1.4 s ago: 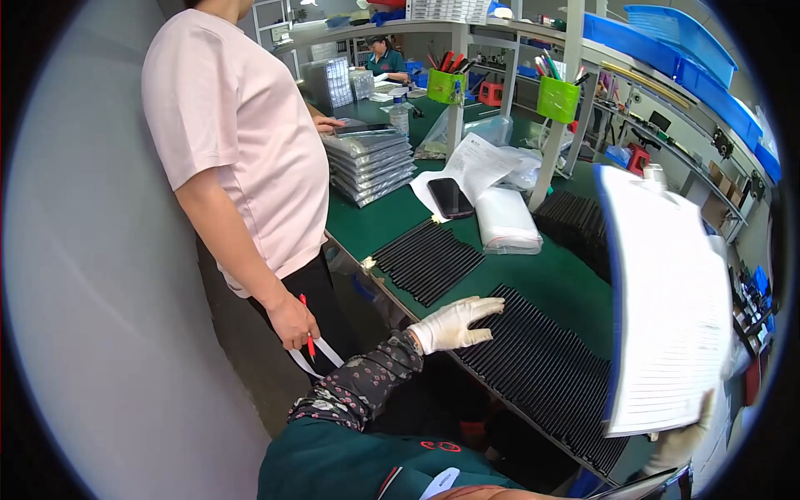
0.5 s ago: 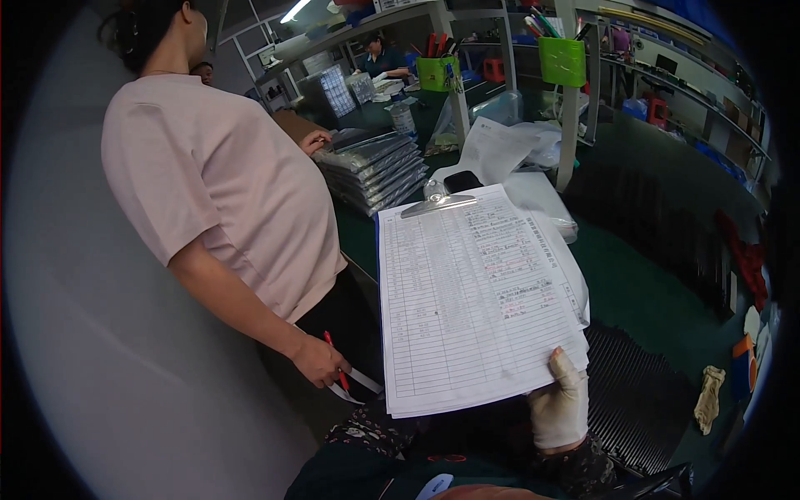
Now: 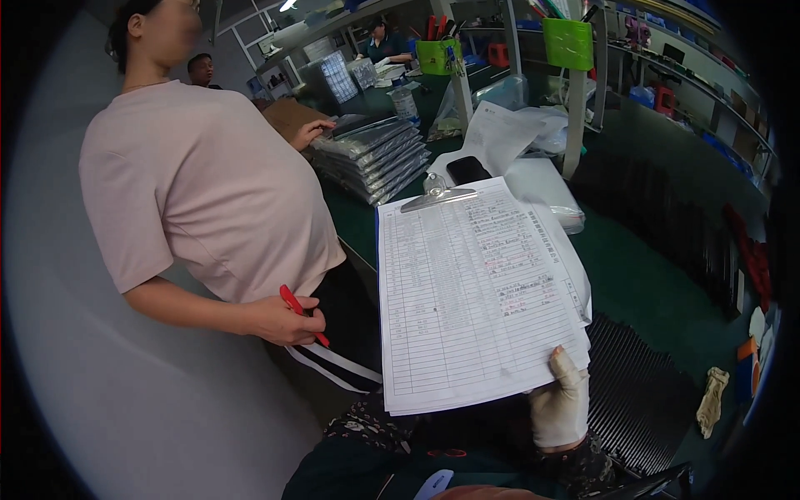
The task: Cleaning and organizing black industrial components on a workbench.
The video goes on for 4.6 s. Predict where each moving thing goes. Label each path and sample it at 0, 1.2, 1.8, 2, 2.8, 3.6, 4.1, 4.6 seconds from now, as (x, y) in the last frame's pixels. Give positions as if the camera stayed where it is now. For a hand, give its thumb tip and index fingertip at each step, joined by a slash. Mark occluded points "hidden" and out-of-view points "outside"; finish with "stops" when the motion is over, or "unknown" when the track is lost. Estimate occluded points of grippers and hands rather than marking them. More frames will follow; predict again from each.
blue clipboard with paper forms: (480, 297) (453, 175) stops
row of black rods: (631, 390) (631, 390) (631, 390) (631, 390) (631, 390) (642, 406) (631, 402) (624, 398)
beige wiping cloth: (712, 400) (712, 400) (712, 400) (712, 400) (707, 383) (638, 498) (655, 473) (623, 491)
left hand: (489, 315)/(500, 282) (520, 348)/(533, 310) (509, 345)/(518, 304) (508, 341)/(516, 301) (608, 408)/(649, 381) (670, 440)/(686, 430) stops
right hand: (554, 350)/(551, 325) (556, 427)/(572, 374) (586, 469)/(619, 417) (589, 482)/(616, 428) (698, 398)/(710, 383) outside (657, 487)/(662, 481) (624, 499)/(627, 497)

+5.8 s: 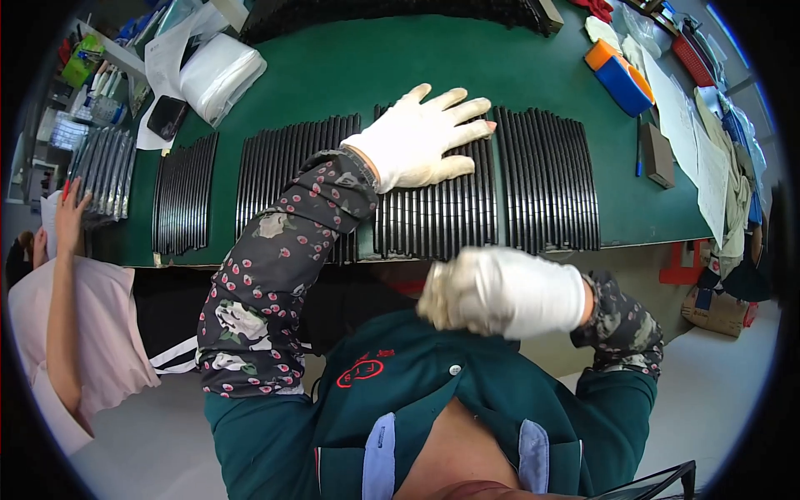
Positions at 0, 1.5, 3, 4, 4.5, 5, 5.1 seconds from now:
row of black rods: (419, 194) (399, 184) (397, 181) (389, 181) (394, 181) (382, 172) (379, 183)
beige wiping cloth: (439, 297) (353, 267) (242, 227) (252, 235) (309, 320) (283, 221) (289, 135)
left hand: (463, 165)/(487, 124) (354, 169)/(372, 119) (330, 168)/(341, 120) (326, 162)/(338, 122) (319, 163)/(325, 114) (317, 277)/(311, 245) (317, 272)/(311, 243)
right hand: (470, 311)/(460, 307) (420, 263)/(407, 254) (315, 243)/(287, 231) (307, 262)/(283, 250) (369, 318)/(341, 317) (345, 216)/(325, 213) (337, 167)/(318, 161)

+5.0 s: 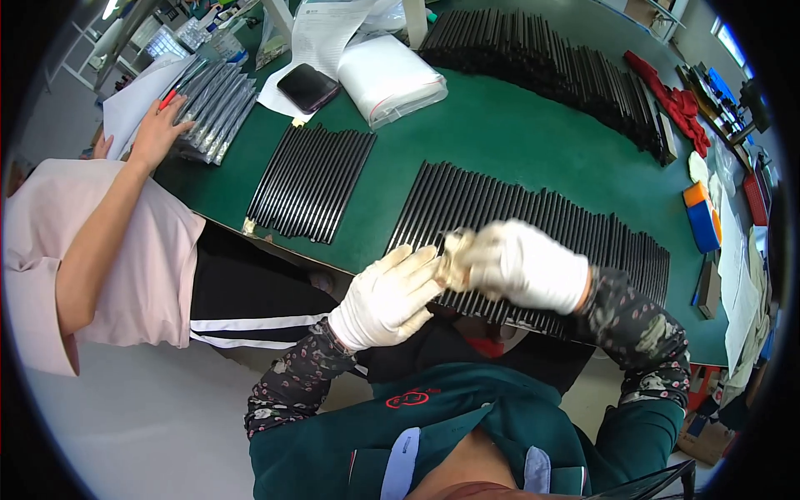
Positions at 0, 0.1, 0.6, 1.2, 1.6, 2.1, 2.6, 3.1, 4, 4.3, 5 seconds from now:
row of black rods: (525, 244) (520, 252) (516, 258) (515, 261) (519, 252) (526, 262) (521, 252) (513, 247) (523, 250) (515, 249) (514, 248)
beige wiping cloth: (455, 260) (485, 184) (413, 214) (403, 205) (466, 131) (446, 183) (572, 178) (423, 246) (572, 172) (566, 187) (541, 141)
left hand: (423, 311)/(438, 282) (426, 307)/(439, 281) (428, 294)/(440, 281) (421, 296)/(437, 283) (423, 296)/(440, 281) (415, 297)/(438, 279) (425, 316)/(451, 262) (420, 332)/(452, 285) (496, 359)/(538, 306) (477, 357)/(516, 304) (482, 358)/(521, 322)
right hand: (486, 271)/(473, 262) (491, 224)/(479, 212) (442, 214)/(434, 217) (429, 209)/(414, 209) (455, 168)/(442, 167) (478, 191)/(464, 181) (588, 186)/(577, 172) (457, 245)/(441, 234) (585, 180)/(574, 167) (575, 207)/(566, 193) (551, 160)/(546, 147)

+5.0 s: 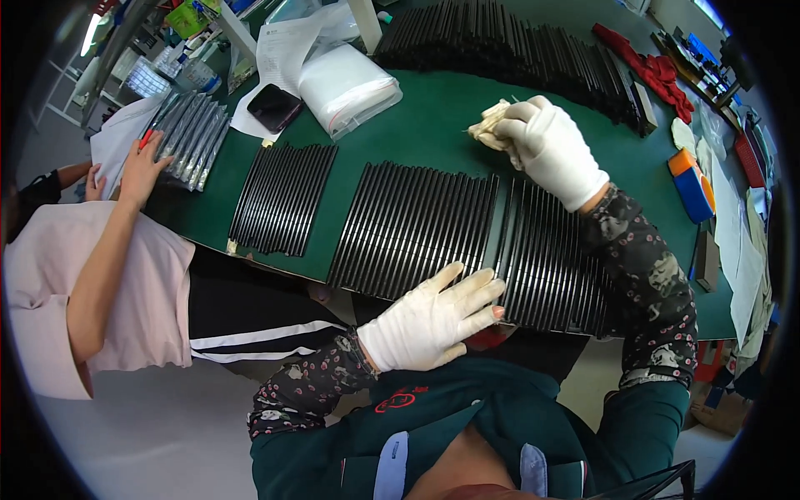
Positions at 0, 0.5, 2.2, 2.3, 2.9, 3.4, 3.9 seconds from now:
row of black rods: (480, 240) (493, 241) (489, 254) (487, 254) (495, 253) (493, 240) (483, 241)
beige wiping cloth: (494, 127) (598, 160) (558, 244) (539, 272) (598, 151) (679, 200) (584, 262)
left hand: (461, 353)/(495, 315) (527, 343)/(559, 295) (554, 379)/(594, 326) (554, 378)/(594, 326) (553, 375)/(589, 325) (620, 350)/(649, 311) (562, 370)/(605, 344)
right hand: (508, 145)/(500, 132) (605, 178)/(604, 167) (574, 250)/(570, 246) (562, 257)/(560, 249) (600, 152)/(597, 142) (686, 203)/(686, 189) (593, 262)/(593, 256)

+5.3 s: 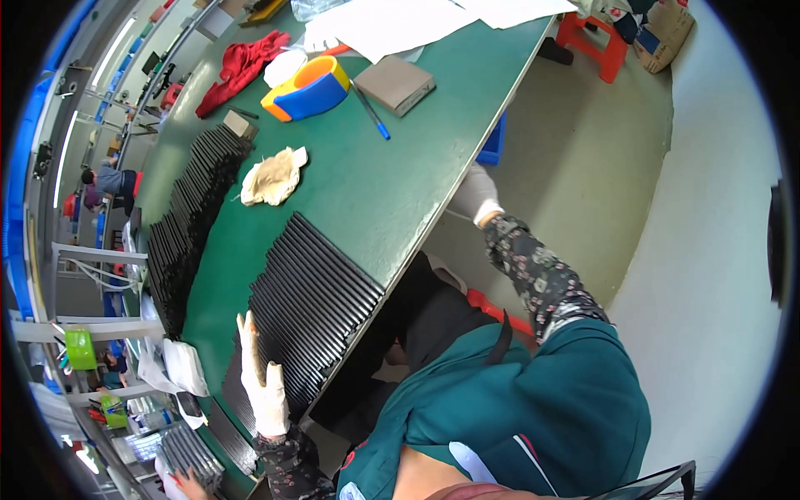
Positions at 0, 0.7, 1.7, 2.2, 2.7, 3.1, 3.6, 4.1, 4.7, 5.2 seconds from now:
row of black rods: (306, 312) (306, 312) (306, 312) (306, 312) (313, 323) (321, 322) (322, 329) stops
orange air blow gun: hidden hidden (482, 269) (493, 276) (494, 226) (497, 208) (494, 243) (486, 252) (459, 266) (427, 249)
left hand: (276, 363)/(249, 320) (281, 366)/(251, 327) (501, 274)/(475, 252) (443, 289)/(456, 265) (304, 239)/(301, 206) (320, 236)/(319, 205) (319, 233)/(318, 202) (294, 269)/(282, 232) (289, 279)/(279, 246) (280, 272)/(273, 242)
right hand: (451, 178)/(455, 165) (480, 153)/(474, 151) (487, 304)/(499, 275) (476, 288)/(458, 238) (521, 246)/(512, 228) (522, 230)/(518, 219) (524, 253)/(510, 240) (517, 265)/(499, 254) (490, 272)/(471, 258) (459, 262)/(439, 246)

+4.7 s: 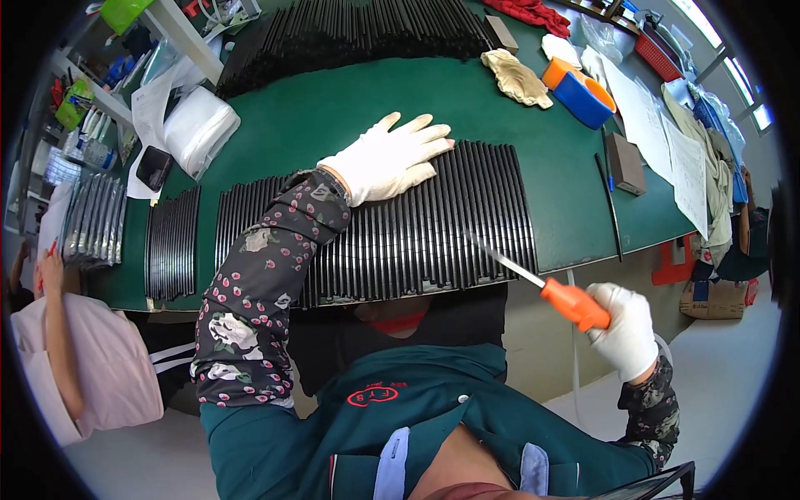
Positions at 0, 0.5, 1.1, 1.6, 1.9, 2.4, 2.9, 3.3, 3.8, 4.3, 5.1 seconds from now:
row of black rods: (379, 229) (376, 228) (378, 227) (377, 234) (376, 233) (374, 232) (374, 232) (374, 227) (386, 224) (397, 219) (383, 224)
orange air blow gun: (571, 302) (570, 274) (543, 300) (550, 257) (536, 259) (546, 233) (547, 264) (553, 268) (581, 267) (568, 273) (551, 281)
left hand: (426, 172)/(448, 143) (425, 159)/(443, 134) (371, 163)/(385, 130) (393, 212)/(411, 161) (397, 215)/(404, 127) (400, 215)/(409, 140) (423, 213)/(421, 143) (392, 282)/(415, 213) (483, 292)/(512, 233) (460, 330)/(509, 291) (370, 326)/(390, 261)
right hand: (585, 324)/(586, 306) (581, 301)/(582, 281) (572, 306)/(571, 290) (570, 277)/(571, 263) (563, 276)/(562, 258) (564, 266)/(565, 250) (567, 280)/(569, 264) (569, 288)/(568, 266) (597, 295)/(593, 267) (581, 303)/(576, 283) (570, 300)/(564, 273)

